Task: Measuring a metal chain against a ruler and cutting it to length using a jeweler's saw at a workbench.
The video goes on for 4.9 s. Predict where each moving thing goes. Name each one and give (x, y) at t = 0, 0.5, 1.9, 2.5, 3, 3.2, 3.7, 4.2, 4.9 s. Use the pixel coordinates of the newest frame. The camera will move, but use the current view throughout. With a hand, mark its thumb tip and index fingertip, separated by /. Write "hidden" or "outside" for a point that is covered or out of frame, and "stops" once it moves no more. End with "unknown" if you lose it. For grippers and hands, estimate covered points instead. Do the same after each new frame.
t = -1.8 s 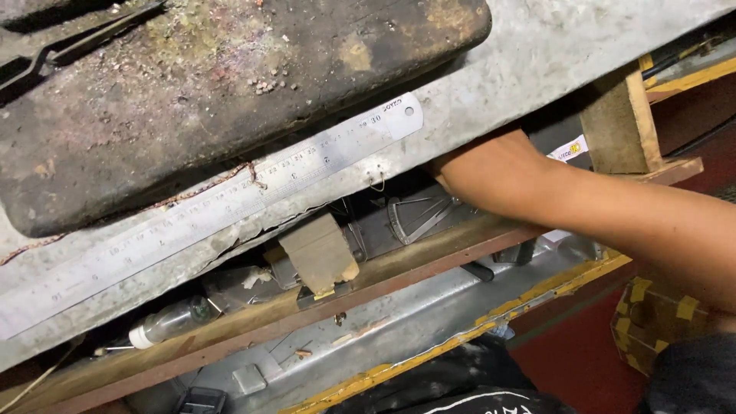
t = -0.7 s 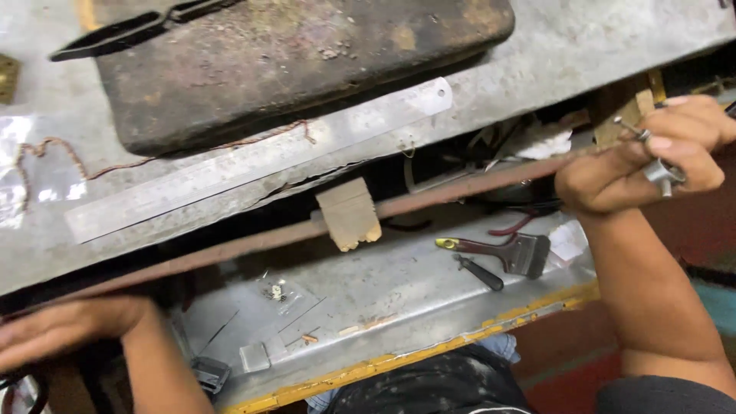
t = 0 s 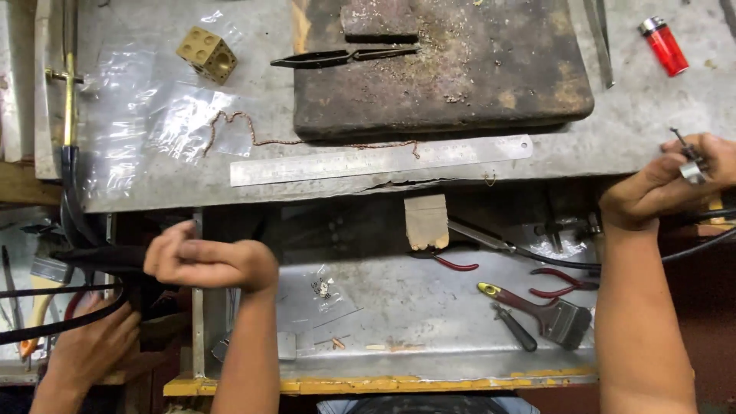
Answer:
steel spring dividers: (690, 164) (562, 132) (517, 208) (577, 253) (554, 263) (552, 260) (552, 246) (553, 242) (552, 240)
tiny metal piece: hidden hidden hidden (437, 233) (446, 241) stops
left hand: (177, 245)/(180, 230) (165, 240)/(161, 221) (389, 254)/(410, 210) (434, 232)/(437, 229) (442, 240)/(445, 235) (442, 241)/(444, 237) (439, 242)/(446, 242) stops
right hand: (683, 158)/(704, 139) (512, 111)/(528, 95) (477, 201)/(471, 186) (520, 254)/(544, 206) (486, 245)/(500, 237) (482, 243)/(496, 236) (485, 240)/(500, 226) stops

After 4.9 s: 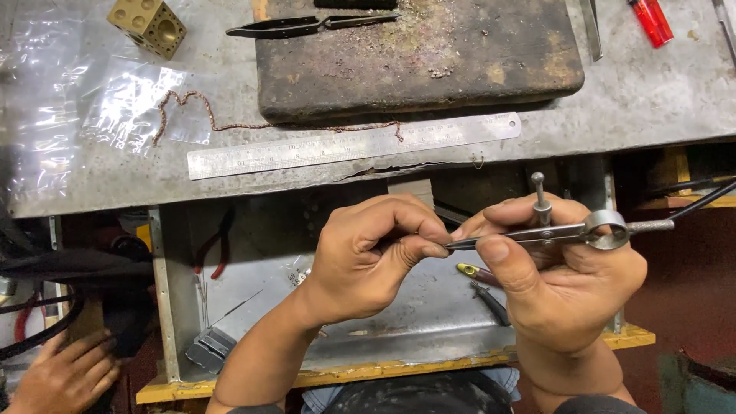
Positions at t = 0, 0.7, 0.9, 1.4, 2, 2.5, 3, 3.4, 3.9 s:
steel spring dividers: (554, 235) (554, 238) (554, 237) (555, 239) (534, 236) (531, 227) (539, 233) stops
tiny metal piece: (445, 245) (445, 249) (445, 249) (445, 249) (446, 247) (446, 245) (441, 238) (431, 235) hidden
left hand: (437, 245)/(443, 243) (441, 247)/(443, 247) (440, 247)/(443, 247) (439, 248)/(443, 247) (438, 243)/(430, 255) (441, 248)/(434, 245) (435, 241)/(429, 241) (427, 238)/(423, 231) (440, 237)/(430, 237)
right hand: (485, 234)/(500, 216) (483, 235)/(499, 220) (484, 234)/(498, 219) (481, 238)/(503, 219) (469, 241)/(479, 219) (481, 238)/(486, 218) (489, 249)/(497, 223) (481, 245)/(491, 216) (481, 241)/(488, 212)

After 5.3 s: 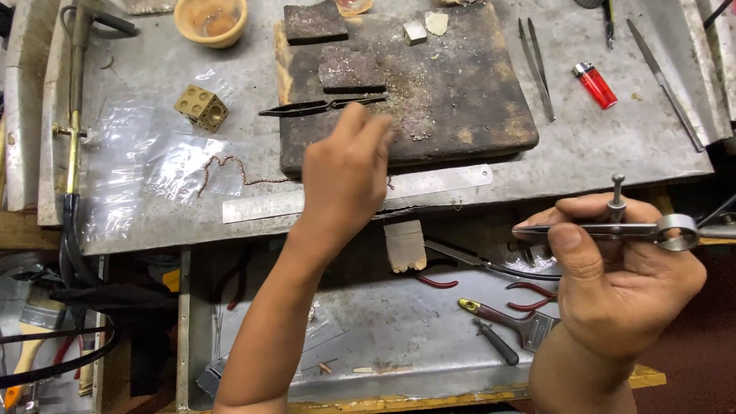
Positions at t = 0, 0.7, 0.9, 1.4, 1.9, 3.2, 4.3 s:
steel spring dividers: (623, 231) (538, 243) (538, 241) (662, 233) hidden hidden hidden
jeweler's saw: hidden hidden hidden hidden hidden (545, 248) (585, 228)
left hand: (387, 138)/(388, 128) (340, 244)/(338, 234) (340, 244)/(332, 231) (299, 253)/(282, 233) (183, 287)/(226, 282) (197, 289)/(241, 301) (280, 298)/(272, 239)
right hand: (561, 214)/(566, 209) (485, 234)/(491, 224) (485, 233)/(498, 221) (617, 218)/(640, 217) (523, 250)/(541, 255) (566, 260)/(575, 266) (568, 239)/(572, 257)

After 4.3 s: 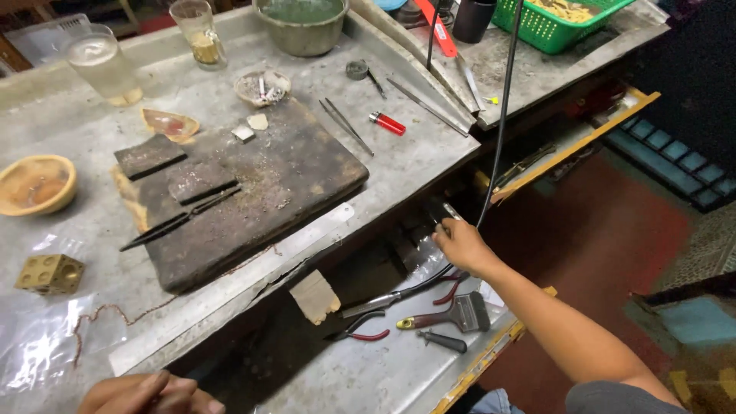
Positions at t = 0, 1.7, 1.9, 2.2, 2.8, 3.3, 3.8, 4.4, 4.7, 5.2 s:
jeweler's saw: (439, 221) (384, 309) (378, 312) (377, 312) (381, 307) (385, 327) (410, 281) hidden hidden hidden
tiny metal piece: hidden hidden hidden hidden hidden (292, 301) (288, 307) (286, 343) (297, 346) (300, 354)
left hand: outside/(172, 361) (348, 410)/outside outside (361, 413)/outside (331, 327)/(284, 254) (291, 308)/(292, 305) (283, 309)/(287, 315) (283, 344)/(282, 346) (294, 352)/(290, 353) (296, 361)/(293, 361)
right hand: (435, 234)/(444, 245) (408, 293)/(403, 278) (405, 292)/(402, 282) (405, 291)/(401, 280) (397, 289)/(401, 282) (389, 290)/(402, 292) (387, 289)/(394, 292) (426, 251)/(442, 248) (430, 225)/(432, 225) (386, 247)/(401, 248)

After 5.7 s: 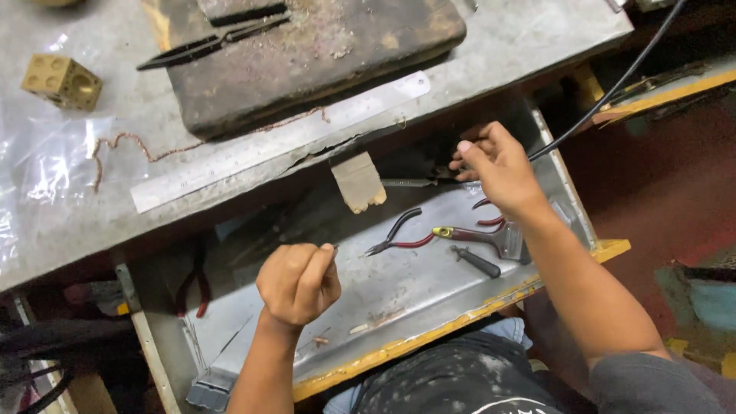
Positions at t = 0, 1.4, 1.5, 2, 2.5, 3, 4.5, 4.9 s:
steel spring dividers: hidden hidden hidden hidden hidden (444, 148) (387, 96) (380, 98)
tiny metal piece: (336, 246) (334, 240) (333, 240) (336, 237) (333, 225) hidden hidden hidden
left hand: (323, 247)/(333, 248) (321, 242)/(332, 242) (320, 241)/(331, 242) (319, 241)/(332, 242) (321, 232)/(328, 232) (328, 195)/(331, 196) (312, 166)/(325, 174) (314, 160)/(326, 169)
right hand: (463, 146)/(467, 139) (464, 168)/(471, 164) (466, 168)/(473, 164) (492, 156)/(491, 163) (464, 175)/(468, 170) (411, 172)/(415, 164) (356, 109)/(378, 84) (351, 114)/(369, 88)

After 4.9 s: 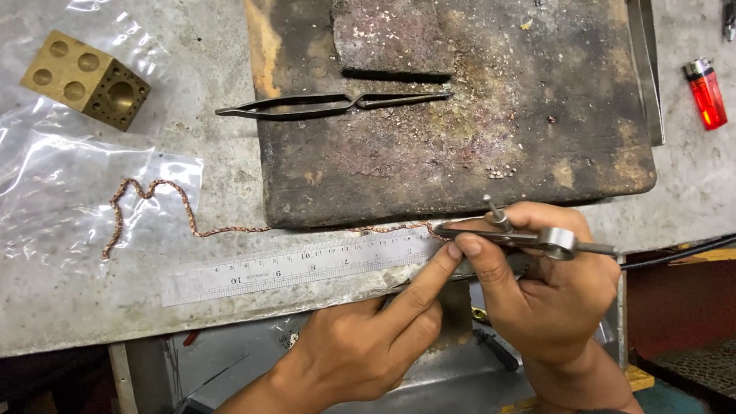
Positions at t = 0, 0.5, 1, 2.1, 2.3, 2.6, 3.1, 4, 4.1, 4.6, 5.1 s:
steel spring dividers: (523, 239) (533, 240) (532, 241) (515, 247) (520, 235) (588, 332) (555, 324) (499, 357) (497, 359) (484, 381) (490, 363)
left hand: (429, 321)/(425, 307) (390, 306)/(403, 303) (393, 303)/(401, 306) (406, 303)/(407, 305) (394, 307)/(408, 303) (398, 341)/(417, 334) (413, 340)/(420, 342) (403, 338)/(419, 339) (403, 339)/(418, 340) (402, 339)/(416, 344) (400, 339)/(417, 347)
right hand: (472, 235)/(512, 217) (481, 236)/(520, 218) (480, 233)/(513, 217) (468, 240)/(479, 227) (472, 234)/(488, 222) (519, 328)/(543, 301) (551, 305)/(532, 304) (469, 330)/(464, 336) (467, 330)/(462, 337) (468, 334)/(450, 349) (469, 326)/(455, 339)

